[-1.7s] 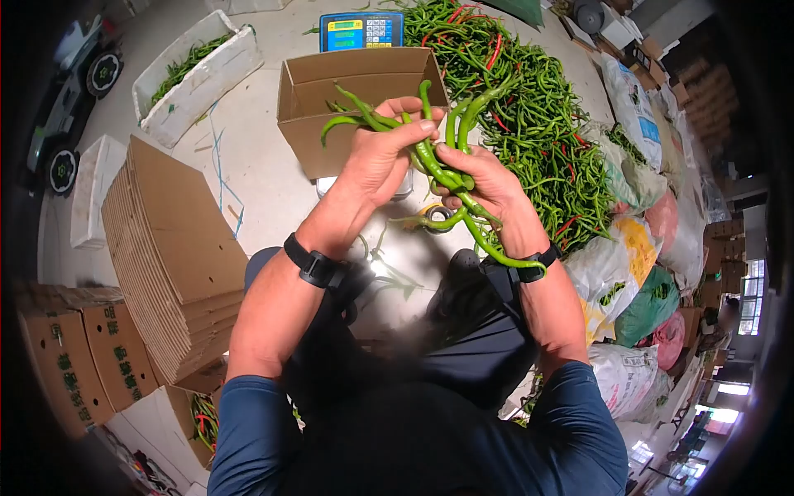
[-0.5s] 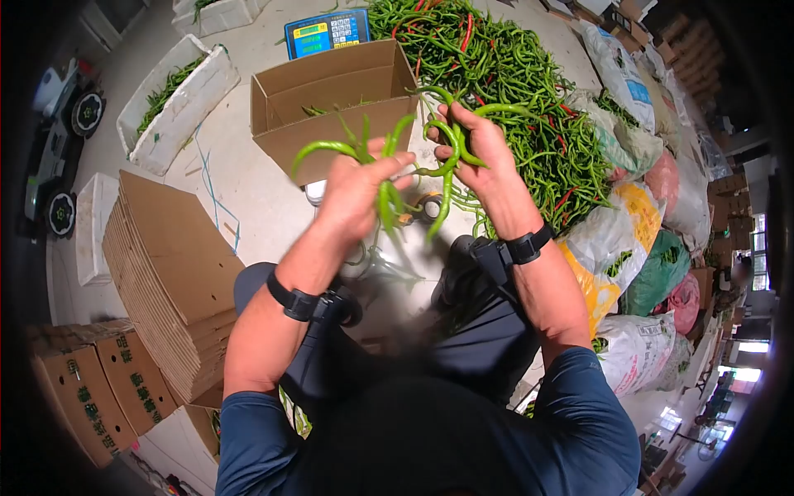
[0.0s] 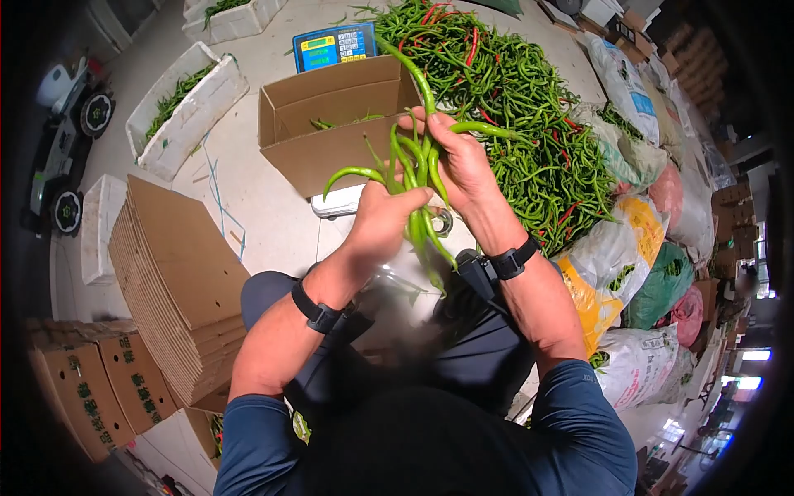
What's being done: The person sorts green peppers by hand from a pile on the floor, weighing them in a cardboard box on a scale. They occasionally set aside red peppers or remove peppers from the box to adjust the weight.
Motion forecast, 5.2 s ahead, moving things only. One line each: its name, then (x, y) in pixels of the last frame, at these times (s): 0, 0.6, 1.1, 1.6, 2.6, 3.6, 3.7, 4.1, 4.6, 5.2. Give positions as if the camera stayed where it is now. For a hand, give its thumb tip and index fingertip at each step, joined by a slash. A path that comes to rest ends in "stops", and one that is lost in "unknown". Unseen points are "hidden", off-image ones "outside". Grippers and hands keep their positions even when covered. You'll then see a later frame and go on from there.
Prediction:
bunch of long green peppers: (412, 186) (392, 158) (380, 155) (373, 151) (315, 120) (341, 121) stops
few curved green peppers: (434, 124) (476, 100) (385, 75) hidden hidden hidden hidden hidden hidden hidden
left hand: (427, 186)/(425, 165) (408, 166)/(400, 155) (349, 160)/(357, 139) (325, 167)/(339, 129) (294, 82)/(306, 63) (355, 109)/(350, 87) (381, 109)/(371, 88) (447, 190)/(442, 172) (406, 215)/(411, 196) (409, 228)/(417, 208)
right hand: (436, 115)/(416, 114) (481, 97)/(464, 113) (387, 77)/(396, 85) (357, 101)/(353, 110) (459, 220)/(452, 197) (501, 276)/(503, 273) (500, 273)/(504, 267) (492, 234)/(493, 221) (482, 218)/(482, 211) (486, 222)/(491, 219)

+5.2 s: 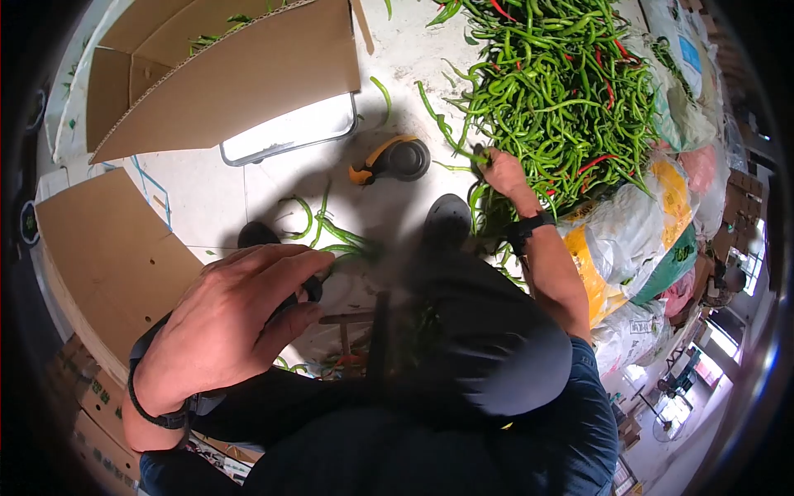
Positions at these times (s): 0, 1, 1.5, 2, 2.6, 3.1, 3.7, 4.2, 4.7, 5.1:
bunch of long green peppers: hidden hidden (514, 193) (534, 215) (680, 256) hidden (112, 422) (138, 444) (195, 460) (281, 414)
left hand: (307, 320)/(322, 264) (334, 326)/(344, 281) (353, 320)/(352, 275) (361, 328)/(372, 282) (399, 367)/(417, 325) outside/(468, 427) (183, 441)/(209, 401) (184, 402)/(169, 353) (159, 337)/(29, 266) (102, 280)/(88, 242)
right hand: (481, 164)/(489, 158) (501, 175)/(536, 188) (491, 181)/(528, 183) (540, 196)/(547, 189) (703, 236)/(694, 207) unknown

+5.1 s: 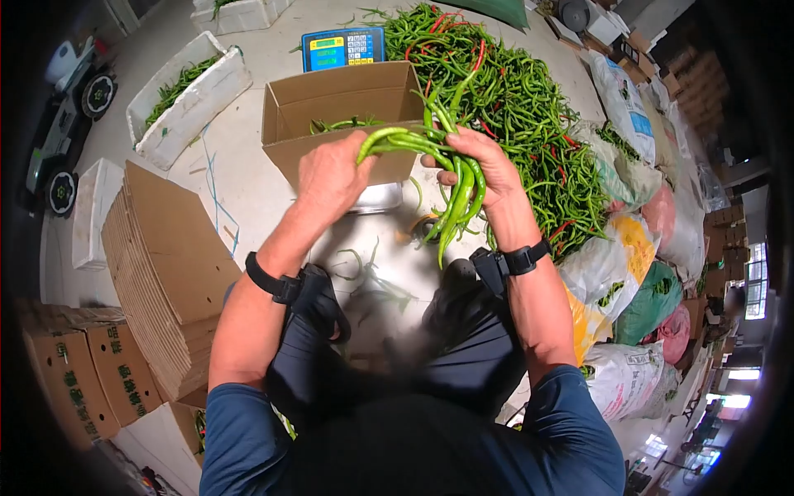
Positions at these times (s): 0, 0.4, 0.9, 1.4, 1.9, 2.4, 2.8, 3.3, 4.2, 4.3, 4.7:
bunch of long green peppers: (449, 164) (462, 162) (428, 164) (398, 155) (397, 165) (389, 166) (380, 164) (360, 150) (349, 78) (359, 125) hidden
left hand: (373, 157)/(365, 148) (356, 132)/(361, 150) (386, 141)/(396, 148) (416, 142)/(417, 130) (408, 151)/(415, 129) (388, 153)/(402, 125) (375, 152)/(394, 123) (350, 133)/(377, 107) (346, 93)/(345, 67) (351, 119)/(344, 96) (408, 147)/(403, 127)
right hand: (452, 136)/(433, 125) (466, 123)/(448, 118) (423, 132)/(416, 135) (455, 110)/(396, 121) (420, 173)/(405, 132) (418, 154)/(414, 137) (410, 152)/(415, 154) (443, 132)/(439, 140) (569, 168)/(564, 171) (555, 201)/(551, 204) (484, 290)/(489, 288)

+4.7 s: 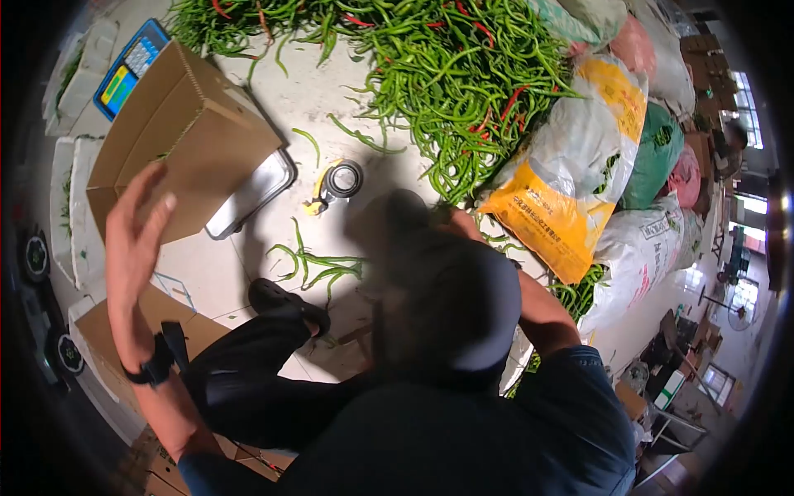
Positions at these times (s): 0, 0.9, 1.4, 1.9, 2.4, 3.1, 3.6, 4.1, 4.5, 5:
bunch of long green peppers: hidden hidden hidden (453, 163) (472, 170) (567, 61) (136, 6) (76, 328) (77, 312) (101, 294)
left hand: (171, 202)/(161, 168) (304, 300)/(295, 267) (322, 302)/(316, 268) (329, 298)/(328, 265) (322, 303)/(324, 272) (306, 297)/(316, 265) (171, 306)/(236, 199) (93, 363)/(80, 297) (81, 332)/(63, 266) (76, 295)/(71, 260)
right hand: (436, 226)/(444, 217) (423, 180)/(468, 159) (439, 174)/(476, 162) (424, 176)/(455, 153) (461, 167)/(471, 152) (597, 55)/(557, 15) (330, 278)/outside (154, 371)/(89, 351) (100, 328)/(74, 294) (104, 242)/(111, 256)

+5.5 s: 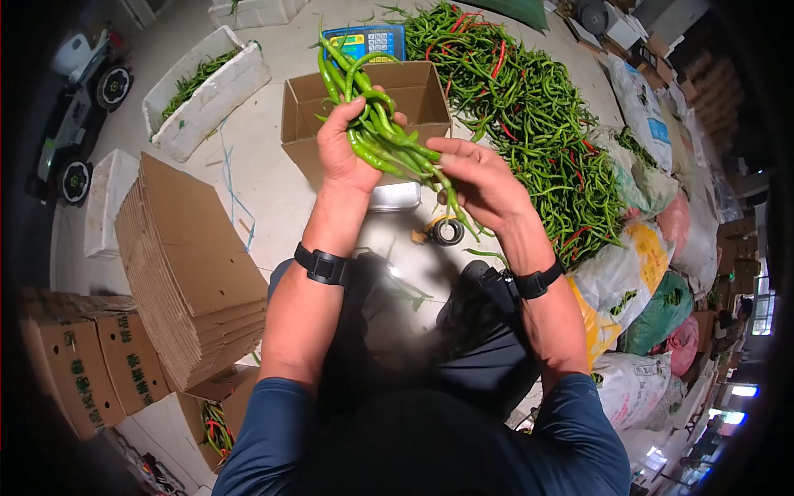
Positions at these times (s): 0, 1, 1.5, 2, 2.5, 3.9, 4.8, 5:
bunch of long green peppers: (375, 124) (273, 121) (350, 134) (377, 153) (381, 155) (325, 10) (397, 117) (397, 117)
left hand: (358, 101)/(367, 84) (254, 122)/(270, 77) (349, 123)/(360, 106) (382, 148)/(392, 138) (383, 166)/(398, 143) (337, 41)/outside (474, 192)/(475, 179) (459, 248)/(466, 236)
right hand: (444, 155)/(430, 144) (499, 167)/(487, 148) (475, 152)/(471, 132) (440, 178)/(436, 155) (420, 189)/(417, 163) (582, 179)/(581, 166) (514, 266)/(521, 267) (525, 270)/(528, 276)

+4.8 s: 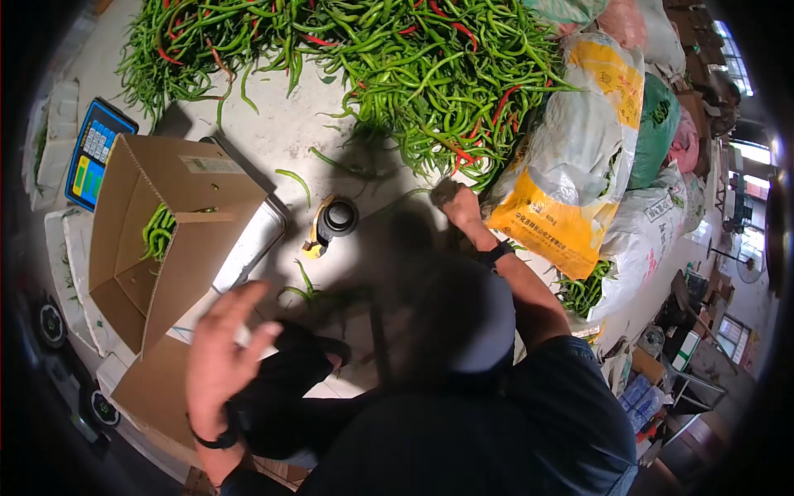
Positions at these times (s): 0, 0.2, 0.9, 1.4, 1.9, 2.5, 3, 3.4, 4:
bunch of long green peppers: hidden hidden hidden hidden hidden hidden (483, 150) (480, 157) (515, 168)
left hand: (271, 327)/(259, 290) (333, 334)/(332, 301) (323, 316)/(317, 288) (339, 321)/(333, 296) (336, 320)/(330, 297) (336, 316)/(330, 292) (340, 317)/(334, 293) (344, 317)/(338, 294) (338, 339)/(333, 312)
right hand: (442, 202)/(452, 192) (460, 193)/(469, 194) (449, 175)/(454, 174) (464, 168)/(474, 173) (476, 159)/(476, 171) (484, 148)/(478, 149) (483, 138)/(480, 147) (480, 147)/(479, 151) (525, 135)/(530, 127)

